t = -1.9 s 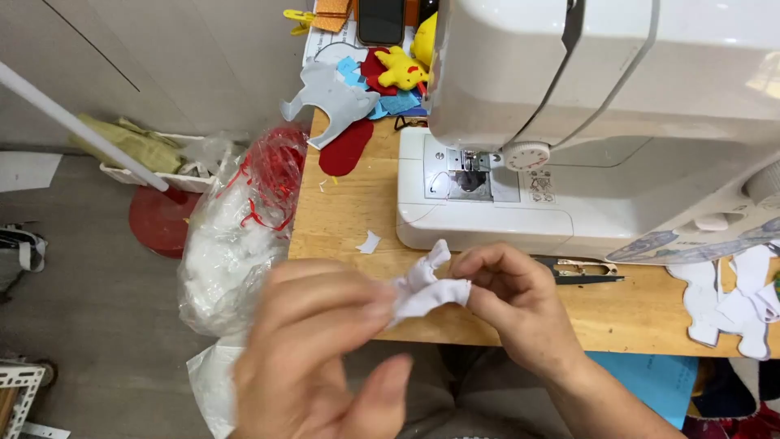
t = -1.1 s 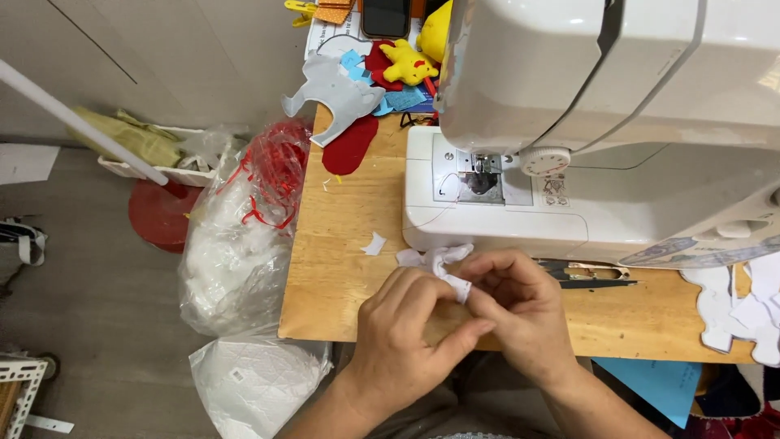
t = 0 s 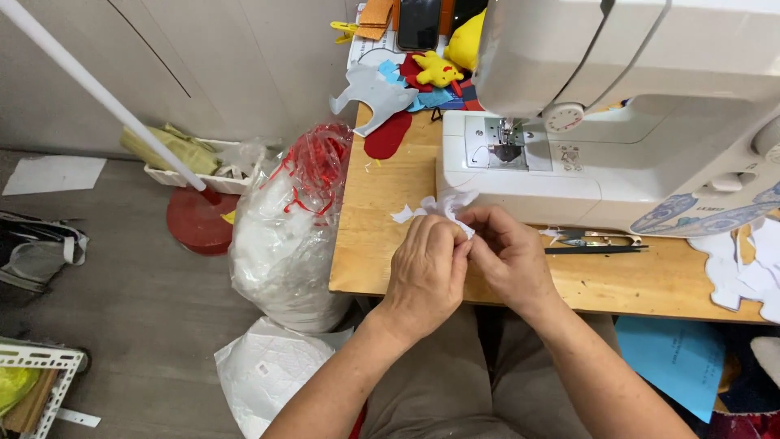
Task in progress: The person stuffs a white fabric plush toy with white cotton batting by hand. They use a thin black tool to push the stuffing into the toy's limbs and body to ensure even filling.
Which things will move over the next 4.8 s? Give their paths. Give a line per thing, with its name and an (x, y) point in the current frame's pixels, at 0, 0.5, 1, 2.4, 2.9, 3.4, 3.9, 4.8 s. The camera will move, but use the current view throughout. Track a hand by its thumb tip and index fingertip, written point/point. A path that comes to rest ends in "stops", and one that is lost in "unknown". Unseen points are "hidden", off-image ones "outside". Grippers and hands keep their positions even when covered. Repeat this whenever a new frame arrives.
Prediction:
white fabric plush toy: (444, 211) (429, 227) (432, 226) (462, 234) (455, 235) (477, 237) (491, 233) (499, 222)
clump of white cotton stuffing: hidden hidden hidden (365, 222) (489, 298) (470, 279) (487, 274) (491, 264)
left hand: (464, 245)/(458, 249) (272, 234)/(270, 232) (324, 238)/(324, 234) (348, 228)/(347, 200) (475, 293)/(472, 275) (463, 268)/(456, 257) (485, 261)/(482, 251) (485, 253)/(495, 240)
right hand: (464, 230)/(463, 221) (458, 247)/(453, 244) (459, 247)/(454, 243) (496, 246)/(497, 246) (469, 280)/(479, 263) (475, 267)/(477, 266) (487, 261)/(487, 260) (498, 254)/(497, 256)

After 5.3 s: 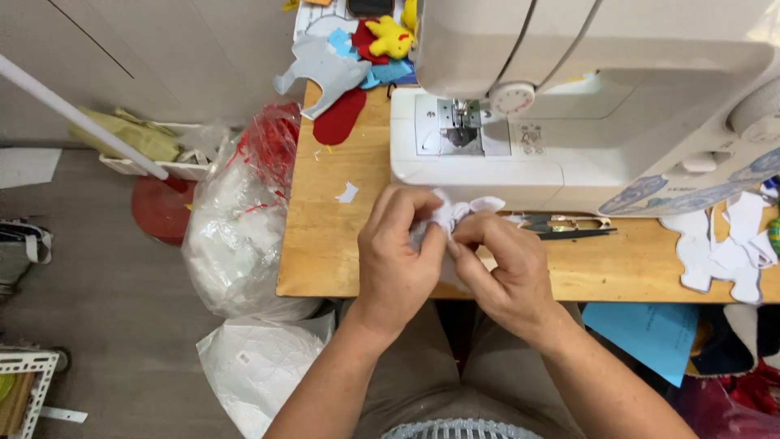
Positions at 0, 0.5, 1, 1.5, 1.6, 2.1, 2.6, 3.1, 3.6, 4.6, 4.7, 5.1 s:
white fabric plush toy: (457, 212) (482, 214) (469, 209) (468, 212) (470, 214) (450, 217) (459, 220) (455, 220) (456, 218) (458, 207) (466, 203) (451, 215)
clump of white cotton stuffing: (441, 254) (463, 279) (464, 267) (466, 271) (461, 269) (446, 266) (444, 284) (439, 264) (448, 278) (438, 263) (437, 253) (427, 276)
left hand: (434, 228)/(438, 215) (453, 254)/(458, 216) (455, 241)/(448, 232) (449, 253)/(460, 248) (463, 258)/(457, 242) (435, 241)/(431, 223) (441, 268)/(436, 228) (427, 239)/(422, 231) (442, 251)/(442, 227) (422, 236)/(423, 212) (433, 250)/(437, 213) (439, 240)/(429, 230)
right hand: (451, 242)/(454, 248) (471, 235)/(475, 244) (469, 244)/(476, 251) (473, 245)/(472, 248) (473, 244)/(474, 247) (449, 256)/(451, 263) (463, 256)/(460, 258) (450, 258)/(455, 263) (462, 256)/(461, 258) (448, 247)/(450, 251) (458, 242)/(459, 244) (445, 255)/(447, 255)

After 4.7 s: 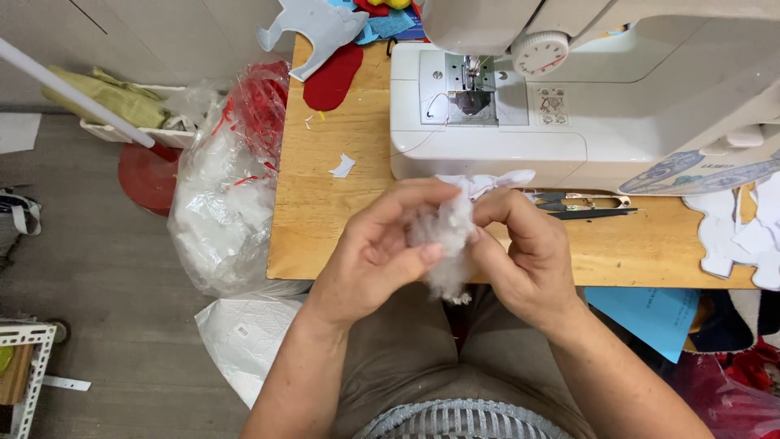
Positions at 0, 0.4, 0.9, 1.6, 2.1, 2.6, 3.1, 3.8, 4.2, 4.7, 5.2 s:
white fabric plush toy: (480, 184) (462, 198) (465, 188) (449, 197) (464, 181) (462, 194) (470, 206) (468, 213) (469, 203) (449, 182) (448, 184)
clump of white cotton stuffing: (446, 241) (434, 267) (453, 248) (433, 245) (452, 245) (437, 244) hidden hidden hidden hidden hidden
left hand: (442, 239)/(447, 196) (448, 227)/(437, 215) (442, 271)/(425, 192) (426, 221)/(420, 201) (454, 253)/(446, 226) (432, 225)/(432, 236) (429, 239)/(438, 176) (397, 218)/(410, 186) (371, 239)/(382, 202) (266, 223)/(244, 205) (151, 218)/(146, 221)
right hand: (470, 229)/(471, 232) (454, 243)/(456, 244) (479, 217)/(480, 219) (442, 241)/(446, 249) (460, 228)/(463, 234) (447, 243)/(458, 254) (453, 245)/(451, 247) (430, 241)/(418, 225) (444, 244)/(426, 234) (448, 239)/(445, 237) (451, 242)/(450, 239)

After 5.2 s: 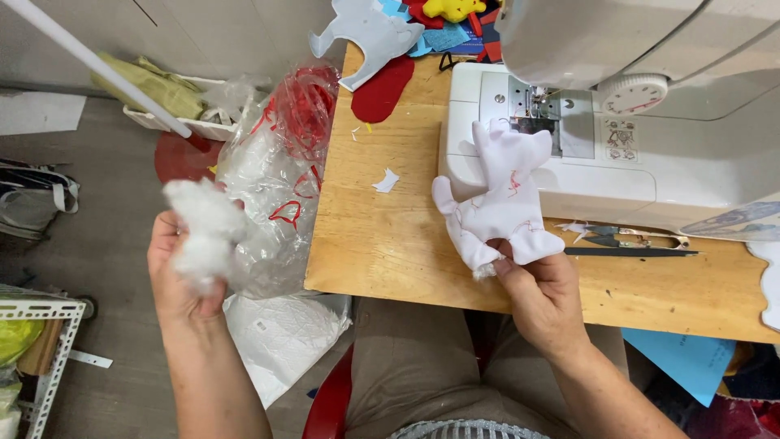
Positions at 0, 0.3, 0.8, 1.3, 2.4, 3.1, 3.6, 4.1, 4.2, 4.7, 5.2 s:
white fabric plush toy: (501, 202) (501, 197) (547, 179) (526, 186) (543, 192) (568, 198) (530, 194) (541, 194) (537, 199) (553, 209) (541, 205)
clump of white cotton stuffing: (205, 232) (372, 280) (500, 255) (476, 282) (491, 277) (490, 302) (473, 308) (472, 293) (467, 293) (477, 299) (487, 288)
left hand: (201, 213)/(195, 215) (317, 262)/(304, 262) (501, 279)/(512, 254) (498, 278)/(488, 233) (500, 254)/(508, 239) (476, 267)/(476, 247) (483, 265)/(475, 251) (492, 275)/(502, 230) (506, 282)/(490, 235) (467, 254)/(461, 250) (495, 308)/(500, 252)
right hand: (499, 262)/(498, 259) (501, 258)/(499, 254) (529, 256)/(533, 255) (518, 263)/(514, 260) (514, 261)/(515, 257) (523, 260)/(521, 251) (515, 271)/(503, 267) (512, 268)/(514, 261) (504, 274)/(508, 270) (513, 273)/(532, 298) (506, 270)/(508, 272)

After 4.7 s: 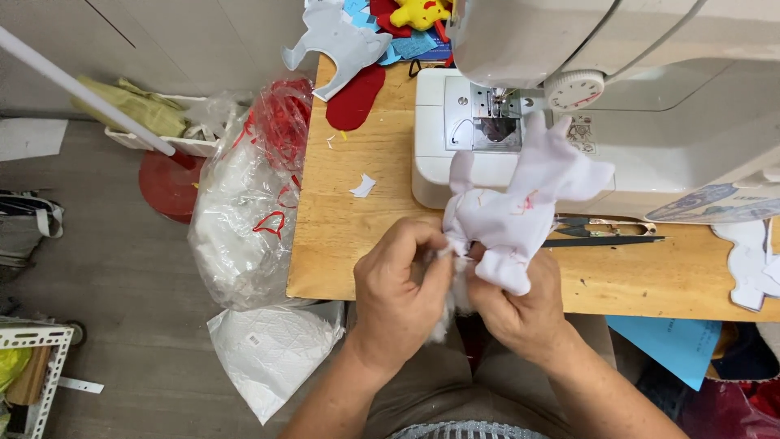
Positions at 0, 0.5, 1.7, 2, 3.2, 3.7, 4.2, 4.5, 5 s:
white fabric plush toy: (517, 205) (505, 201) (526, 183) (493, 192) (504, 190) (459, 202) (485, 187) (482, 187) (474, 199)
clump of white cotton stuffing: (451, 296) (459, 285) (469, 266) (462, 281) (465, 283) (452, 293) (459, 278) (461, 276) (452, 292)
left hand: (438, 253)/(431, 249) (465, 302)/(468, 248) (461, 279)/(469, 249) (461, 263)/(461, 254) (468, 278)/(466, 272) (434, 256)/(424, 240) (436, 278)/(438, 230) (468, 268)/(449, 235) (448, 255)/(432, 249)
right hand: (486, 269)/(504, 292) (479, 266)/(481, 268) (485, 254)/(484, 252) (481, 269)/(475, 267) (492, 268)/(486, 271) (460, 287)/(465, 294) (495, 262)/(495, 265) (485, 276)/(482, 274) (468, 281)/(470, 281)

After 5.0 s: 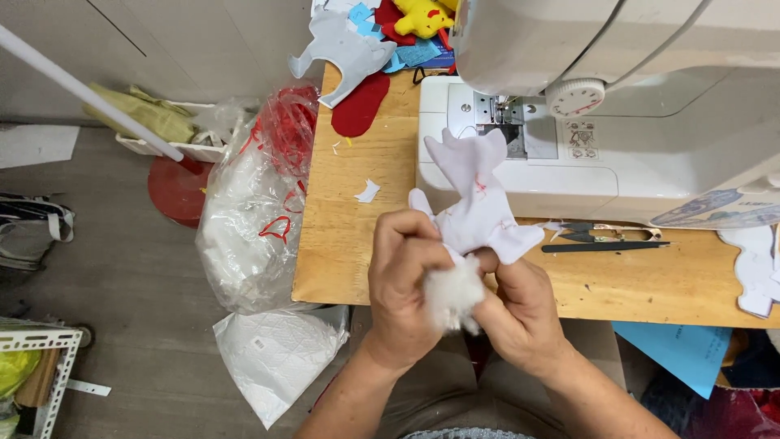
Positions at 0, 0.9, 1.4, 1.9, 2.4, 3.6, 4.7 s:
white fabric plush toy: (475, 201) (457, 202) (498, 200) (464, 202) (511, 237) (619, 351) (578, 319)
clump of white cotton stuffing: (453, 294) (446, 299) (472, 284) (444, 263) hidden hidden hidden
left hand: (449, 257)/(433, 251) (449, 248)/(436, 235) (480, 322)/(481, 271) (432, 269)/(423, 256) (480, 309)/(475, 313) (501, 337)/(486, 345) (493, 321)/(503, 317)
right hand: (470, 283)/(471, 283) (462, 288)/(468, 297) (487, 275)/(488, 277) (460, 293)/(461, 292) (514, 284)/(493, 218) (597, 343)/(568, 312) (532, 336)/(537, 288)

